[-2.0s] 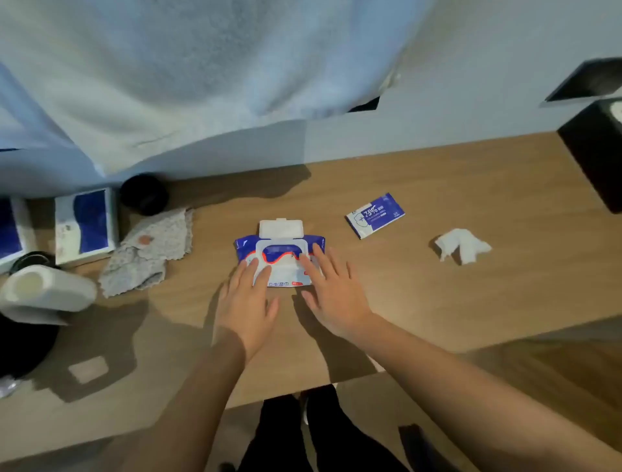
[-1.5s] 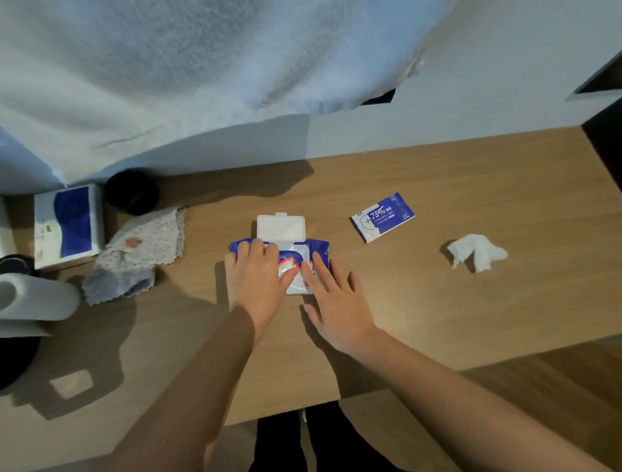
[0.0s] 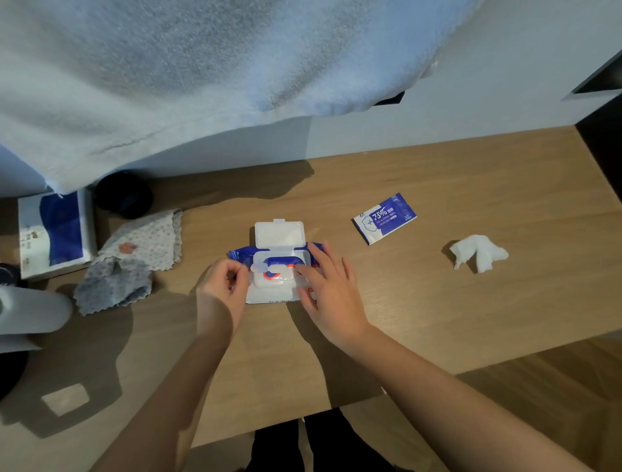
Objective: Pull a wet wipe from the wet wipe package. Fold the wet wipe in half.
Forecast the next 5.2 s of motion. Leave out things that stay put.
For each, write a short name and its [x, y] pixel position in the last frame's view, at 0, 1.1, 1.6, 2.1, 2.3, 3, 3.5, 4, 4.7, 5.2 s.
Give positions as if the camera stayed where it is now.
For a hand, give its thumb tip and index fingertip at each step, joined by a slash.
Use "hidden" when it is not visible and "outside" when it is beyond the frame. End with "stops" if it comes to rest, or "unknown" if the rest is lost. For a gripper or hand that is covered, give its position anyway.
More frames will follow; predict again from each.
white wet wipe: hidden hidden hidden [286, 266] [290, 262] [330, 257] [359, 274] [355, 371] outside outside
left hand: [242, 270]/[244, 277] [255, 272]/[261, 254] [277, 291]/[268, 258] [282, 291]/[271, 261] [283, 289]/[273, 260] [311, 243]/[314, 257] [333, 274]/[329, 283] [349, 353]/[345, 347] outside outside
right hand: [298, 287]/[295, 267] [291, 261]/[285, 266] [289, 252]/[288, 259] [293, 268]/[290, 274] [292, 253]/[289, 259] [348, 238]/[354, 243] [396, 258]/[393, 258] [377, 372]/[373, 367] outside outside

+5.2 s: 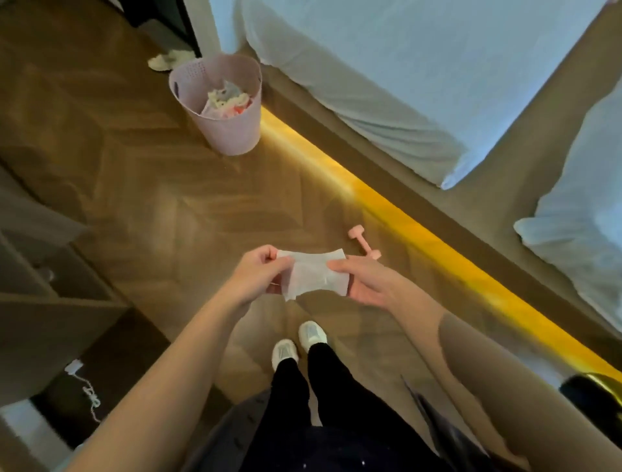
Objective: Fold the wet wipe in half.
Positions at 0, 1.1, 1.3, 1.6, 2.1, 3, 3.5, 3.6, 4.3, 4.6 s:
white wet wipe: [313, 272] [490, 250] [479, 234] [472, 203] [450, 162] [408, 251] [392, 290] [392, 293] [433, 273] [428, 279]
left hand: [292, 262]/[283, 267] [470, 237]/[468, 240] [466, 218]/[463, 222] [460, 191]/[460, 193] [432, 169]/[433, 174] [415, 271]/[420, 269] [403, 308]/[408, 306] [405, 310]/[411, 307] [451, 296]/[450, 296] [445, 301]/[444, 299]
right hand: [325, 268]/[319, 266] [511, 243]/[490, 243] [496, 229]/[481, 229] [477, 192]/[464, 198] [452, 151]/[448, 155] [395, 230]/[391, 233] [377, 271]/[379, 273] [376, 276]/[379, 278] [411, 253]/[413, 256] [404, 265]/[410, 265]

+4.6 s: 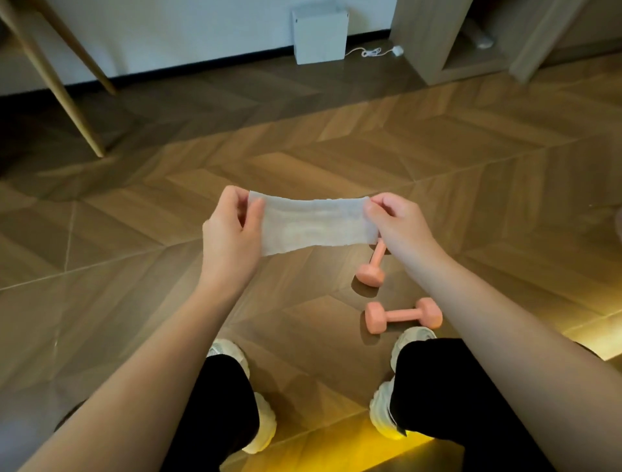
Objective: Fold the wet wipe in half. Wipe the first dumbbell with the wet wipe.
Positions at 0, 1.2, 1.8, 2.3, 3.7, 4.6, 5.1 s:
white wet wipe: [313, 223] [328, 244] [325, 243] [336, 238] [395, 251] [333, 199] [346, 182]
pink dumbbell: [377, 256] [377, 256] [377, 256] [377, 256] [353, 252] [270, 276] [300, 261]
left hand: [255, 196]/[257, 207] [307, 239]/[318, 228] [313, 234]/[320, 238] [301, 217]/[300, 232] [367, 239]/[365, 243] [301, 230]/[296, 246] [321, 208]/[321, 241]
right hand: [367, 203]/[359, 212] [330, 217]/[321, 229] [337, 219]/[340, 228] [340, 227]/[336, 226] [399, 246]/[396, 247] [344, 195]/[332, 188] [356, 184]/[340, 195]

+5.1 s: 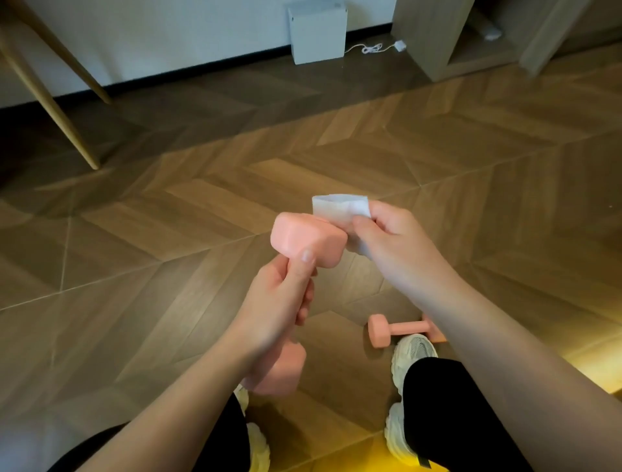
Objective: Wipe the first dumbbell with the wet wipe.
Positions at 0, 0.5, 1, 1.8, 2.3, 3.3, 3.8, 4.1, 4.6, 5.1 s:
white wet wipe: [341, 212] [343, 205] [316, 215] [319, 206] [327, 205] [325, 209] [335, 210] [340, 202] [343, 207] [340, 219]
pink dumbbell: [291, 303] [294, 300] [275, 309] [290, 301] [299, 302] [292, 301] [288, 294] [291, 288] [295, 298] [290, 301]
left hand: [312, 248]/[314, 279] [326, 243]/[315, 287] [314, 261]/[297, 307] [324, 244]/[317, 295] [324, 235]/[325, 283] [316, 230]/[321, 279] [299, 223]/[314, 274] [299, 222]/[315, 270] [332, 249]/[316, 297] [326, 248]/[317, 288]
right hand: [351, 215]/[334, 225] [358, 218]/[334, 234] [331, 225]/[302, 238] [328, 210]/[311, 233] [340, 211]/[332, 245] [338, 212]/[344, 250] [344, 213]/[346, 255] [348, 210]/[320, 219] [348, 215]/[318, 212] [350, 224]/[337, 255]

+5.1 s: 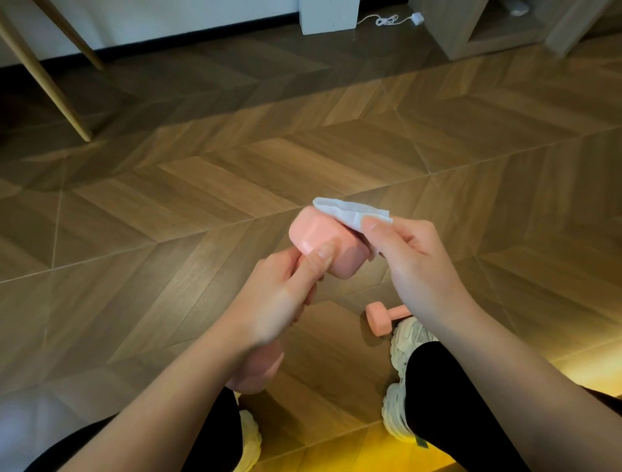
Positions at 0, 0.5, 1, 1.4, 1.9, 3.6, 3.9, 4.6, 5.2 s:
white wet wipe: [351, 213] [350, 209] [354, 206] [360, 220] [333, 209] [328, 207] [327, 204] [343, 203] [343, 197]
pink dumbbell: [291, 304] [282, 294] [282, 292] [282, 286] [285, 311] hidden [299, 307] [295, 299] [289, 290]
left hand: [334, 247]/[320, 290] [318, 228]/[313, 275] [320, 229]/[312, 276] [309, 221]/[302, 270] [339, 263]/[310, 299] unknown
right hand: [362, 219]/[346, 254] [359, 217]/[340, 244] [357, 214]/[346, 250] [368, 216]/[344, 243] [346, 211]/[326, 234] [346, 211]/[353, 251] [345, 212]/[350, 250] [353, 213]/[357, 249] [349, 206]/[326, 227]

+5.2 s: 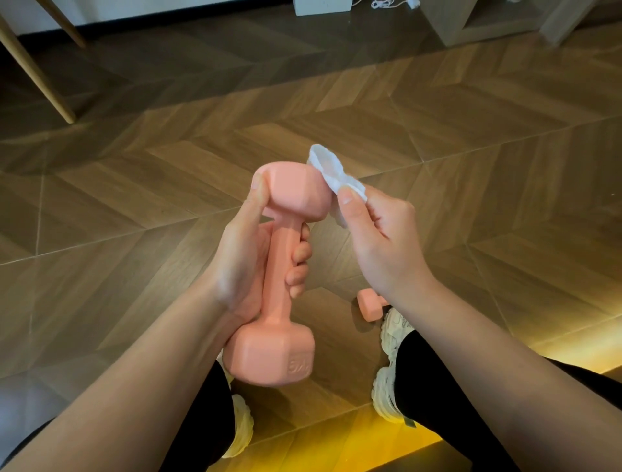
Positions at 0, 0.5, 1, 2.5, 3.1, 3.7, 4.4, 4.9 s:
white wet wipe: [335, 174] [353, 192] [329, 214] [270, 233] [275, 227] [272, 237] [285, 209] [262, 230]
pink dumbbell: [281, 270] [280, 266] [242, 264] [190, 224] [191, 219] [190, 218] [195, 215] [183, 219]
left hand: [269, 175]/[311, 241] [280, 176]/[311, 241] [324, 280]/[294, 262] [202, 187]/[186, 211] [205, 182]/[187, 206] [202, 181]/[182, 205] [199, 178]/[187, 199] [186, 174]/[177, 202]
right hand: [342, 185]/[318, 203] [359, 177]/[348, 211] [308, 233]/[298, 227] [246, 285]/[252, 208] [248, 291]/[260, 210] [253, 286]/[266, 208] [248, 299]/[256, 199] [240, 285]/[256, 201]

